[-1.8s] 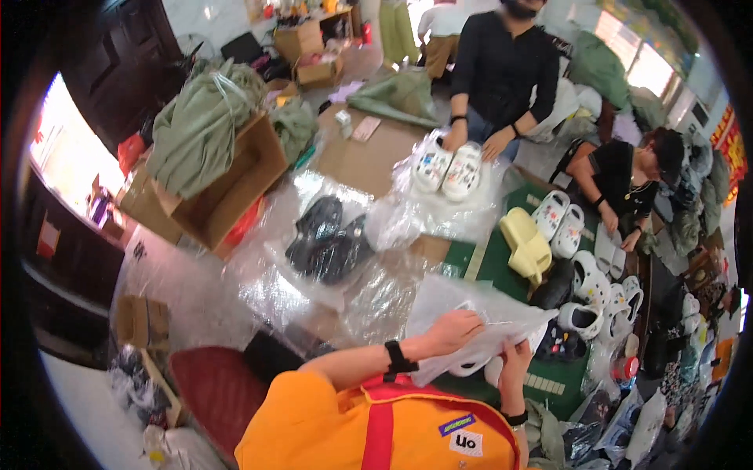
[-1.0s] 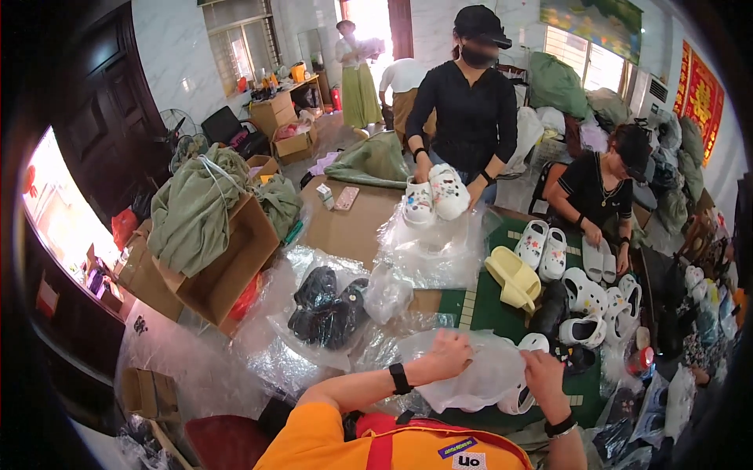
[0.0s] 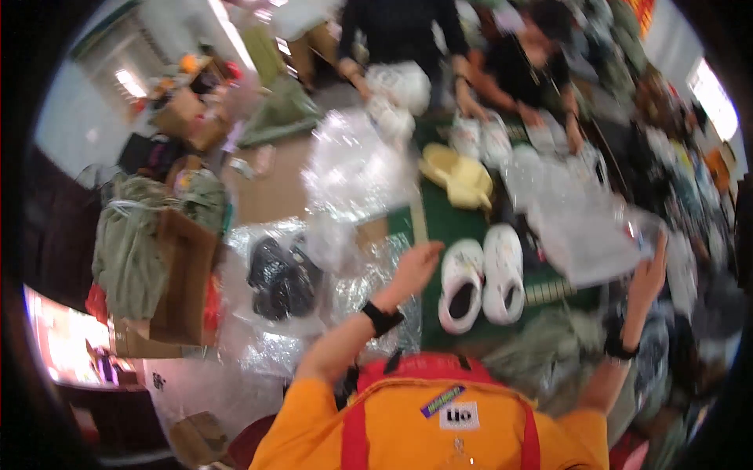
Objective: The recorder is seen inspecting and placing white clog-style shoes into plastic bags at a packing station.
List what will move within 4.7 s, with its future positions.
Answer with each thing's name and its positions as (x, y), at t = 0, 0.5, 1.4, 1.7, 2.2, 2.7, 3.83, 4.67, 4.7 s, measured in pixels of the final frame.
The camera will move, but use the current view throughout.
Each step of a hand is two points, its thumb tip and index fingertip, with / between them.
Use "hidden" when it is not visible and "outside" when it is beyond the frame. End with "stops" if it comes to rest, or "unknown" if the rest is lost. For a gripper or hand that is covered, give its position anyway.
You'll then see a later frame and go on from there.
frosted plastic bag: (582, 229) (594, 284) (552, 312) (545, 317) (530, 284) (428, 253) (387, 232) (412, 236) (411, 235)
white clog with small charms: (461, 284) (463, 278) (456, 274) (451, 273) (408, 262) (354, 305) (327, 305) (385, 270) (384, 270)
white clog with small charms: (504, 274) (504, 274) (495, 276) (488, 288) (446, 275) (385, 316) (365, 328) (400, 317) (399, 317)
left hand: (435, 257)/(440, 244) (479, 304)/(468, 292) (486, 287)/(461, 286) (478, 292)/(464, 289) (424, 277)/(424, 277) (381, 311)/(373, 307) (347, 326)/(344, 313) (377, 310)/(385, 298) (377, 309)/(384, 298)
right hand: (651, 260)/(663, 231) (630, 307)/(641, 284) (498, 303)/(508, 303) (487, 314)/(496, 320) (563, 280)/(559, 265) (503, 200)/(495, 173) (431, 231)/(430, 203) (437, 277)/(421, 256) (436, 280)/(419, 260)

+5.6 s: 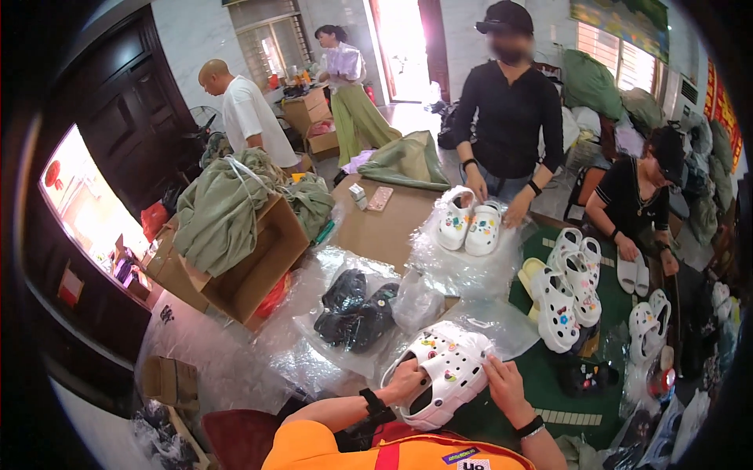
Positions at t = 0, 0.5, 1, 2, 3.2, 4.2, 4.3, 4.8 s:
frosted plastic bag: (488, 329) (490, 336) (487, 345) (488, 345) (486, 361) (478, 344) stops
white clog with small charms: (441, 342) (442, 344) (441, 363) (445, 366) (465, 352) (454, 342) stops
white clog with small charms: (445, 382) (468, 370) (472, 381) (473, 387) (506, 359) (502, 346) stops
left hand: (429, 367)/(431, 367) (456, 365)/(452, 366) (460, 378)/(455, 370) (427, 356)/(429, 353) (435, 333)/(434, 338) (445, 328)/(454, 316) (442, 337)/(454, 325) (430, 341)/(430, 334)
right hand: (492, 376)/(485, 364) (494, 385)/(494, 365) (484, 401)/(485, 393) (475, 407)/(491, 394) (545, 366)/(541, 375) (562, 333)/(563, 332) (561, 334)/(560, 331) (562, 340)/(560, 336)

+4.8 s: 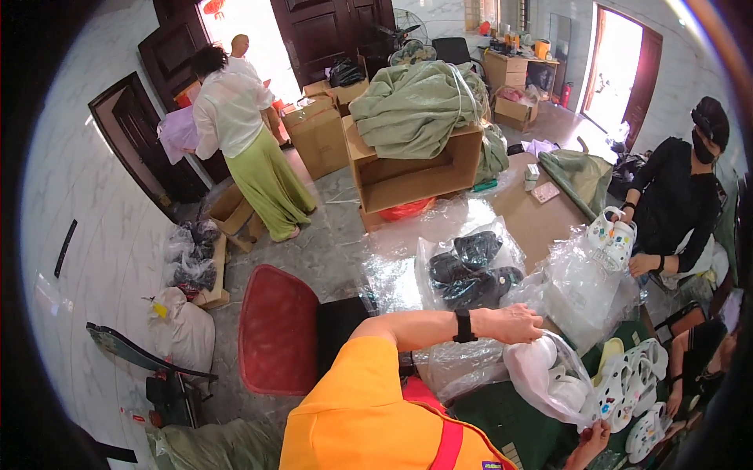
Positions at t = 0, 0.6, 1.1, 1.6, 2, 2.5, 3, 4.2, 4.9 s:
frosted plastic bag: (549, 377) (547, 377) (538, 374) (525, 375) (502, 357) (514, 383) (526, 373) (514, 413) (524, 431)
white clog with small charms: (535, 361) (531, 362) (523, 359) (510, 362) (488, 349) (489, 368) (509, 359) (494, 396) (523, 412)
white clog with small charms: (566, 392) (561, 398) (554, 394) (541, 391) (521, 372) (538, 401) (541, 382) (531, 410) (541, 425)
left hand: (527, 343)/(531, 338) (531, 330)/(534, 324) (522, 319)/(520, 318) (533, 316)/(536, 308) (570, 413)/(570, 406) (551, 399)/(551, 392) (489, 333)/(488, 328) (491, 457)/(496, 452) (517, 428)/(520, 429)
right hand: (599, 423)/(599, 419) (598, 426)/(595, 423) (599, 419)/(591, 424) (583, 409)/(577, 414) (573, 407)/(570, 409) (578, 411)/(574, 411) (587, 408)/(586, 405) (535, 459)/(517, 443) (504, 435)/(494, 426)

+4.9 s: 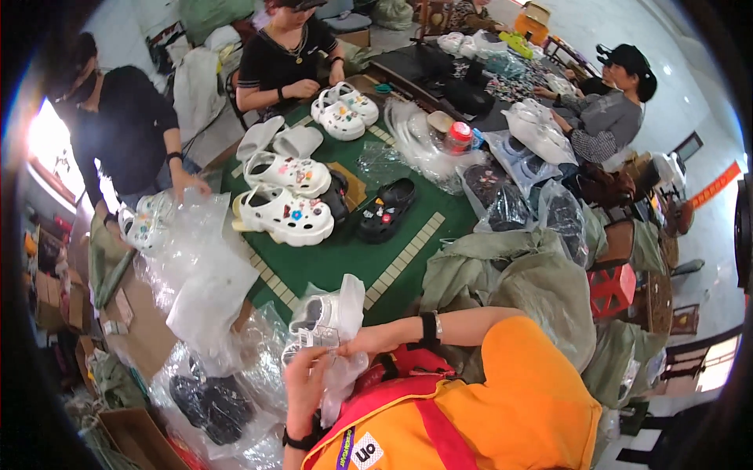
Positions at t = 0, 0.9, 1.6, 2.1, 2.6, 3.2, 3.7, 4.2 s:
frosted plastic bag: (329, 335) (522, 183) (560, 99) (552, 106) (529, 119) (517, 109) (468, 131) (442, 117)
white clog with small charms: (308, 348) (508, 185) (551, 98) (546, 109) (524, 124) (515, 115) (465, 139) (438, 125)
white clog with small charms: (318, 316) (529, 173) (561, 87) (554, 97) (532, 110) (516, 97) (463, 119) (434, 106)
left hand: (325, 359)/(325, 353) (298, 346)/(302, 343) (314, 341)/(316, 341) (314, 343)/(315, 347) (317, 353)/(319, 357) (302, 376)/(306, 377) (333, 383)/(319, 373) (315, 347)/(312, 355)
right hand: (342, 351)/(337, 361) (531, 185)/(519, 184) (570, 104)/(559, 100) (556, 103)/(550, 102) (535, 115)/(532, 117) (528, 113)/(544, 106) (532, 106)/(537, 100) (462, 135)/(459, 128)

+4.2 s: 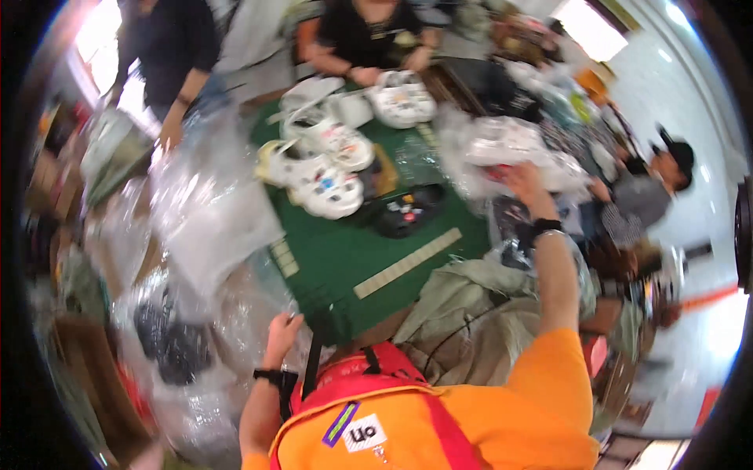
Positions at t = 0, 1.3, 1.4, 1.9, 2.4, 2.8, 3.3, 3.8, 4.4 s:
clear plastic bag: (253, 311) (289, 293) (292, 295) (306, 274) (305, 276) (312, 276) (312, 277) (322, 285) (332, 286)
left hand: (304, 316)/(297, 322) (328, 318)/(320, 318) (337, 317)/(330, 315) (342, 316)/(342, 309) (335, 317)/(339, 309) (345, 319)/(340, 290) (332, 317)/(330, 290) (317, 296)/(317, 274) (237, 302)/(233, 290)
right hand: (523, 171)/(522, 163) (508, 219)/(512, 214) (496, 225)/(495, 218) (348, 346)/(344, 312) (343, 343)/(337, 311) (354, 318)/(351, 287) (346, 312)/(344, 285) (368, 302)/(365, 283) (392, 272)/(388, 270)

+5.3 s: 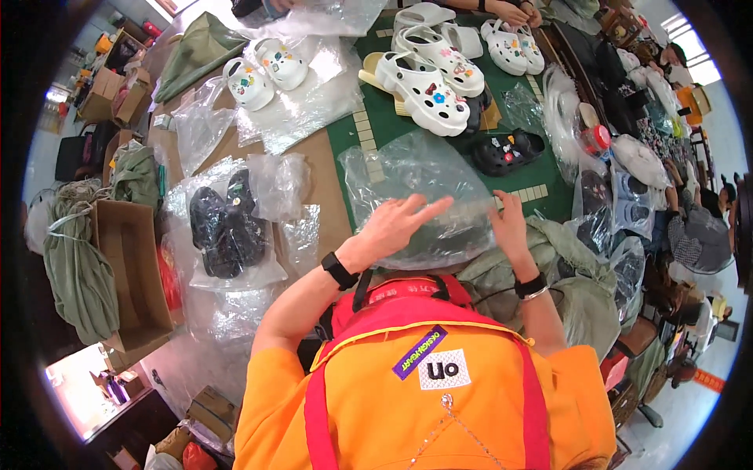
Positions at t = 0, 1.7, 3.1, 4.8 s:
clear plastic bag: (418, 200) (395, 200) (408, 195) (395, 173)
white clog with blue flower charm: (424, 94) (409, 108) (382, 221) (324, 261)
white clog with pink charms: (442, 61) (439, 60) (351, 180) (382, 201)
left hand: (411, 219)/(443, 194) (423, 120)/(422, 95) (339, 224)/(338, 208) (327, 246)/(342, 246)
right hand: (489, 208)/(495, 191) (463, 79)/(480, 91) (428, 260)/(432, 233) (419, 215)/(406, 175)

